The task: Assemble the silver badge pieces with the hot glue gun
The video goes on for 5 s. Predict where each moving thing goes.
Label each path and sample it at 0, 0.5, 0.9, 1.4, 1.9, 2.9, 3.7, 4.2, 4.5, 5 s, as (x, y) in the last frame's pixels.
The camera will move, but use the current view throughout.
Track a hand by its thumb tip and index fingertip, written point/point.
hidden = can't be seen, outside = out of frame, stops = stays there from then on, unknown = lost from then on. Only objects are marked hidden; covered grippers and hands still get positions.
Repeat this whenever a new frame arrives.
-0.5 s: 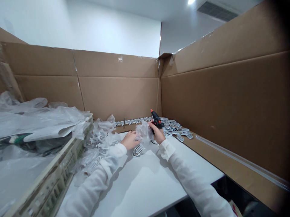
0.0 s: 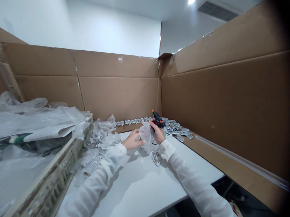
black hot glue gun: (157, 119) (152, 123) (149, 127) (146, 129) (147, 128) hidden (152, 130) (146, 131) (152, 129) (152, 129)
small clear plastic bag: (146, 136) (93, 94) hidden hidden hidden hidden hidden hidden hidden hidden
silver shield badge: hidden (141, 157) (141, 157) (148, 153) (137, 137) hidden (143, 131) (137, 133) (144, 128) (142, 129)
left hand: (144, 142)/(146, 136) (88, 105)/(97, 101) (102, 110)/(105, 113) (145, 157)/(146, 154) (139, 137)/(136, 135) (131, 142)/(133, 138) (132, 134)/(131, 134) (131, 128)/(131, 130) (136, 129)/(136, 130) (134, 129)/(132, 132)
right hand: (150, 122)/(151, 121) (147, 123)/(147, 127) (144, 128)/(145, 131) (141, 130)/(142, 134) (141, 129)/(140, 134) unknown

